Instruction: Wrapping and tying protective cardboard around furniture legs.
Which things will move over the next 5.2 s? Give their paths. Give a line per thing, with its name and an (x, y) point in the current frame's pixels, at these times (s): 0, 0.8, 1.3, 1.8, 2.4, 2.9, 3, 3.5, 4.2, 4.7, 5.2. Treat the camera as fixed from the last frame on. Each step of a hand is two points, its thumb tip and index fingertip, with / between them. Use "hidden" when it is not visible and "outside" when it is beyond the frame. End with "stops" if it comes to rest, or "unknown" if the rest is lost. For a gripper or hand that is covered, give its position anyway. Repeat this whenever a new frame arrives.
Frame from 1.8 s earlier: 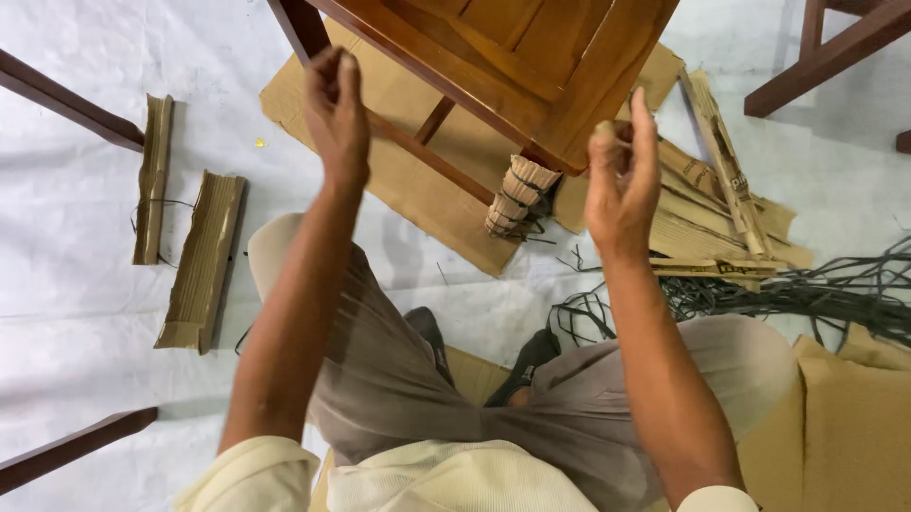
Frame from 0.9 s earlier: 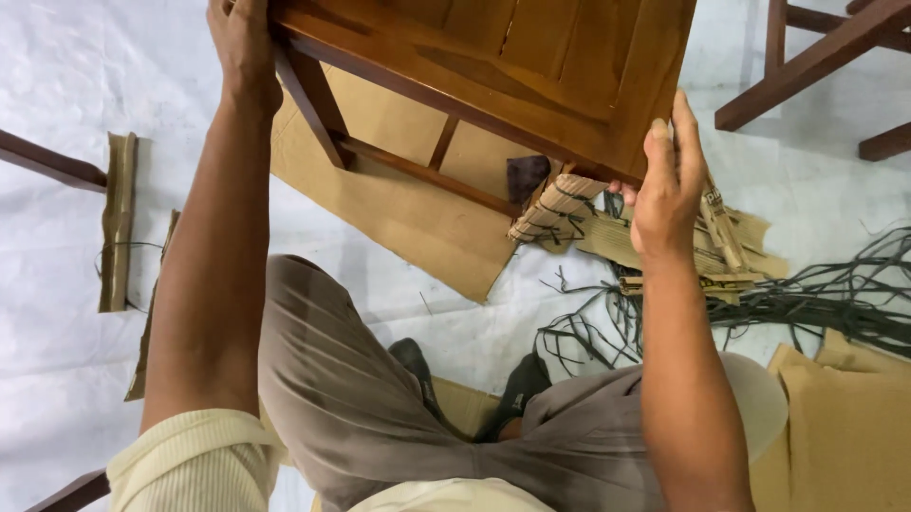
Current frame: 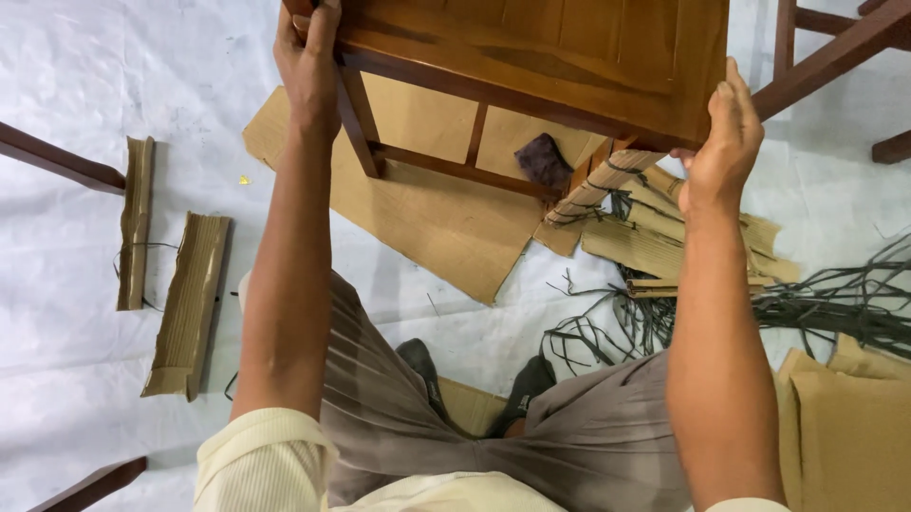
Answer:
wooden chair: (520, 57) (508, 73) (516, 84) (517, 63) stops
narrow folded cardboard strip: (135, 223) (135, 223) (135, 223) (135, 223) (135, 223) (112, 213) (116, 210) (185, 210) (265, 238) (256, 278) (396, 287)
wide folded cardboard strip: (189, 306) (189, 306) (189, 306) (189, 306) (189, 306) (189, 306) (189, 306) (211, 277) (305, 281) (336, 277) (336, 277)
black tie strip: (147, 245) (147, 245) (147, 245) (147, 245) (147, 245) (147, 245) (147, 245) (194, 253) (259, 242) (273, 271) (426, 304)
left hand: (329, 3)/(326, 17) (319, 71)/(320, 68) (334, 124)/(333, 122) (348, 210)/(333, 199) (229, 243)/(216, 238) (141, 293)/(97, 284) (141, 292)/(105, 280) (187, 290)/(173, 277) (175, 304)/(178, 300) (139, 262)/(169, 267) (346, 207)/(361, 219)
right hand: (727, 89)/(726, 57) (725, 105)/(712, 69) (762, 133)/(715, 148) (524, 238)/(522, 233) (415, 320)/(414, 299) (401, 329)/(394, 300) (401, 327)/(394, 299) (399, 326)/(392, 298) (408, 318)/(407, 299) (394, 292)/(394, 285) (408, 280)/(406, 260)

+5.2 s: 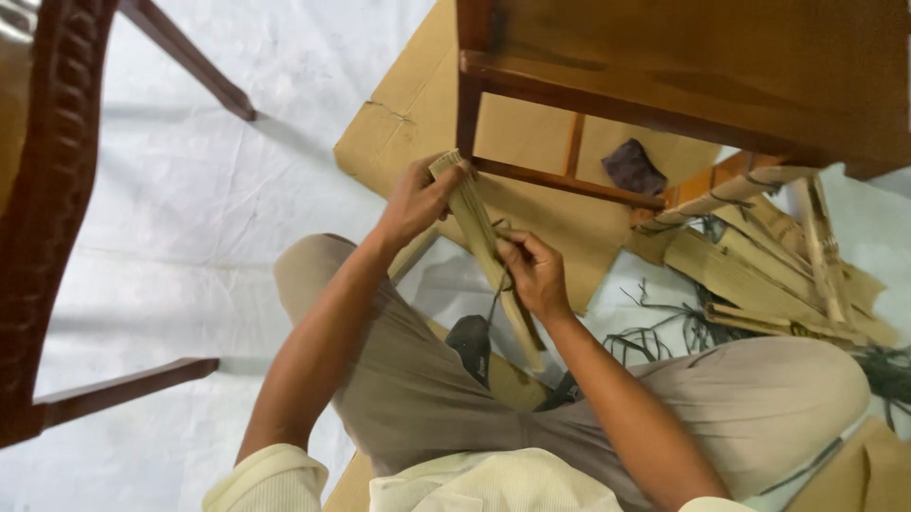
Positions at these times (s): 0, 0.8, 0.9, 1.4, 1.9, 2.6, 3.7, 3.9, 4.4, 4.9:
narrow folded cardboard strip: (487, 253) (553, 217) (564, 214) (560, 203) (560, 186) (557, 186) (546, 189) (545, 186) (548, 185) (562, 167)
black tie strip: (503, 277) (578, 240) (577, 257) (582, 234) (582, 208) (580, 167) (652, 216) (678, 226) (715, 234) (648, 236)
left hand: (463, 164)/(470, 179) (515, 153)/(506, 161) (519, 161)/(487, 139) (522, 200)/(521, 195) (511, 172)/(521, 166) (524, 187)/(519, 180) (520, 191)/(520, 159) (531, 190)/(540, 159) (536, 197)/(547, 159) (636, 222)/(659, 204)
right hand: (498, 249)/(497, 230) (599, 272)/(607, 261) (610, 266)/(612, 257) (600, 220)/(606, 212) (601, 198)/(605, 189) (593, 203)/(594, 186) (655, 214)/(658, 217) (701, 237)/(694, 242) (734, 266)/(744, 261) (665, 253)/(664, 241)

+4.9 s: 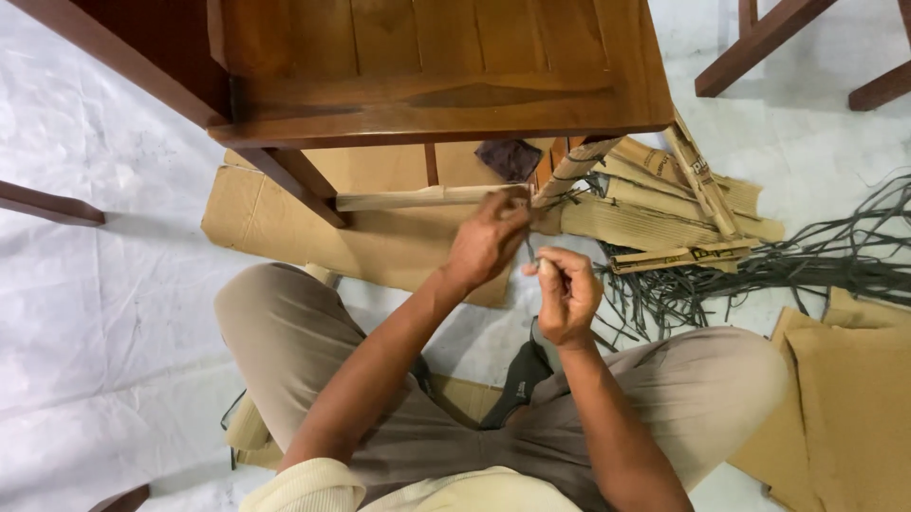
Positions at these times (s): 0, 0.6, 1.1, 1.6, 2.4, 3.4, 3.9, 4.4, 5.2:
narrow folded cardboard strip: (431, 198) (431, 198) (431, 198) (441, 203) (439, 217) (440, 198) (440, 198) (440, 207) (437, 199)
black tie strip: (531, 249) (497, 259) (524, 284) (524, 297) (512, 290) (521, 239) (526, 212) (521, 216) (518, 219)
left hand: (524, 231)/(537, 208) (498, 233)/(516, 205) (510, 255)/(531, 238) (514, 213)/(517, 186) (522, 195)/(513, 182) (520, 195)/(516, 182) (515, 190)/(516, 183) (512, 206)/(522, 191) (519, 194)/(515, 181)
right hand: (548, 265)/(545, 253) (541, 226)/(530, 214) (561, 229)/(556, 231) (520, 238)/(517, 240) (521, 222)/(519, 226) (516, 171)/(519, 167) (538, 227)/(524, 222) (517, 221)/(523, 209) (524, 227)/(522, 223)

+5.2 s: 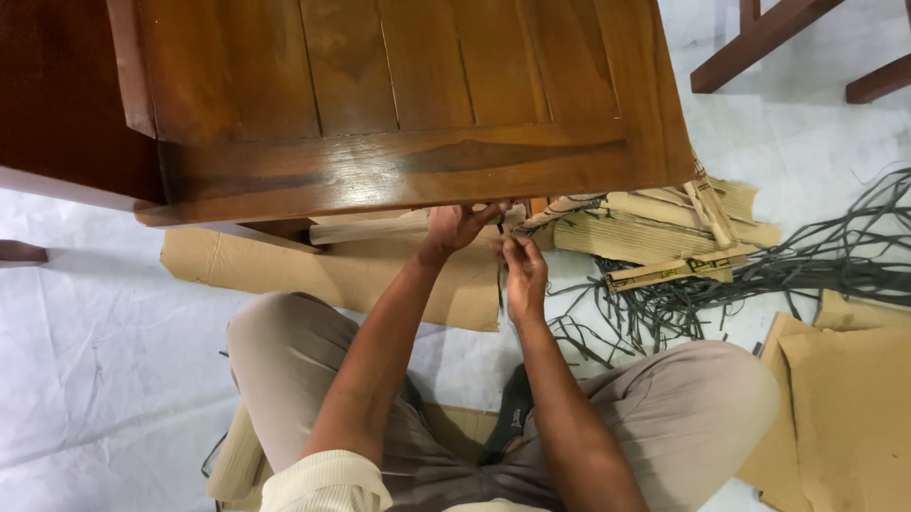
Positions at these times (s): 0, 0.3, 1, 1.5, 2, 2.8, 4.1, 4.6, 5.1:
left hand: (501, 208)/(496, 193) (506, 218)/(505, 209) (504, 232)/(500, 220) (503, 221)/(503, 212) (501, 220)/(500, 209) (489, 207)/(490, 191) (498, 228)/(503, 212) stops
right hand: (508, 243)/(505, 237) (507, 242)/(509, 236) (513, 229)/(513, 220) (510, 223)/(513, 230) (505, 230)/(506, 231) (516, 235)/(518, 239) (510, 229)/(508, 226) stops

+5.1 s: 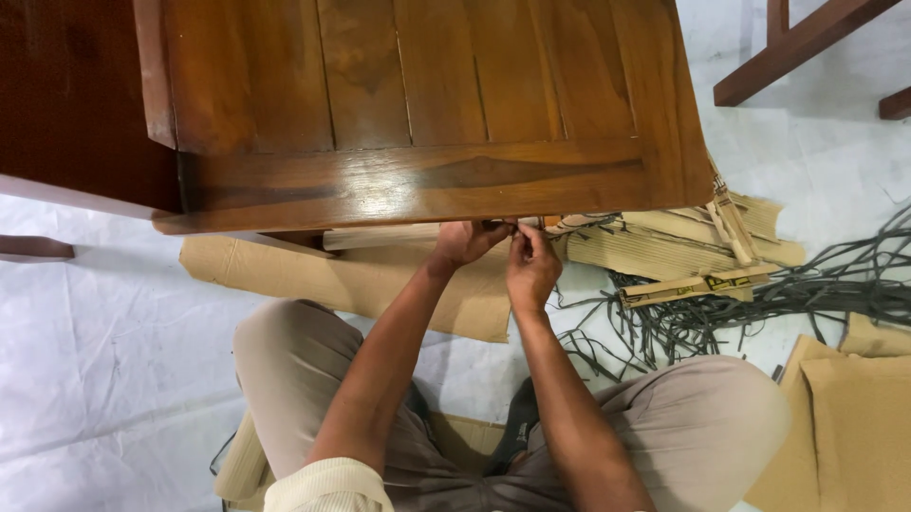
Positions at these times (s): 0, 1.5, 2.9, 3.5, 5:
narrow folded cardboard strip: (424, 233) (425, 233) (410, 214) (421, 202) (421, 202)
black tie strip: (514, 228) (516, 228) (500, 266) stops
black tie strip: hidden hidden hidden (234, 341) (270, 282)
left hand: (512, 227)/(509, 216) (516, 225)/(507, 208) (487, 236)/(483, 199) (388, 290)/(384, 276) (294, 292)/(289, 289)
right hand: (517, 234)/(521, 227) (521, 236)/(521, 232) (488, 269)/(487, 270) (422, 297)/(425, 302) (394, 302)/(396, 302)

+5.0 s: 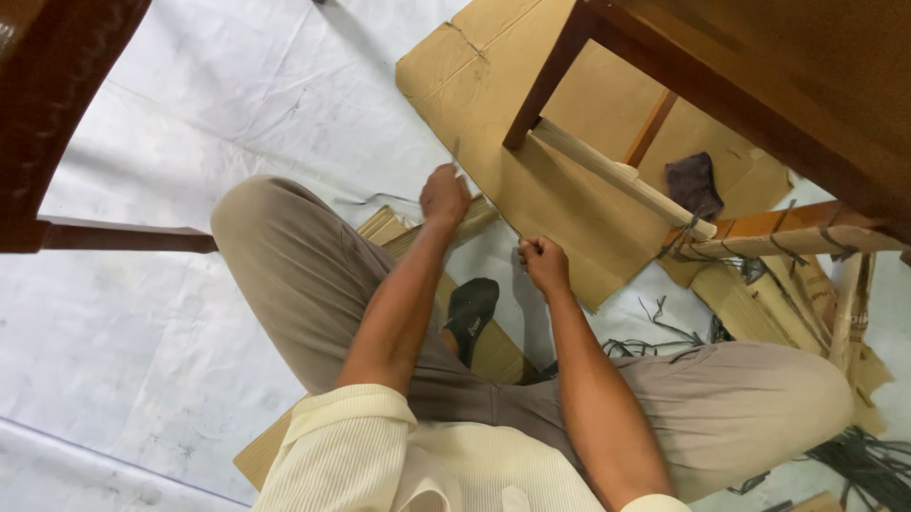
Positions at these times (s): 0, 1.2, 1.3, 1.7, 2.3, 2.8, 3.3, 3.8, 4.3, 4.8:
narrow folded cardboard strip: (623, 178) (629, 198) (626, 205) (601, 223) (597, 227) (600, 230) (601, 225) stops
black tie strip: (457, 156) (567, 316) (573, 301) (581, 271) (607, 251) (601, 258) (621, 240) (630, 224) stops
left hand: (462, 178)/(456, 175) (627, 200)/(642, 189) (625, 202)/(637, 193) (617, 231)/(622, 227) (624, 235)/(616, 227) (624, 232)/(622, 229) (624, 224)/(622, 221) (619, 222)/(622, 212) (621, 226)/(620, 221) (623, 232)/(615, 229)
right hand: (522, 242)/(520, 244) (601, 264)/(600, 269) (605, 260)/(601, 260) (612, 247)/(610, 243) (603, 248)/(611, 243) (609, 255)/(607, 245) (621, 248)/(611, 251) (638, 220)/(627, 228) (640, 219)/(630, 225) (645, 214)/(630, 223)

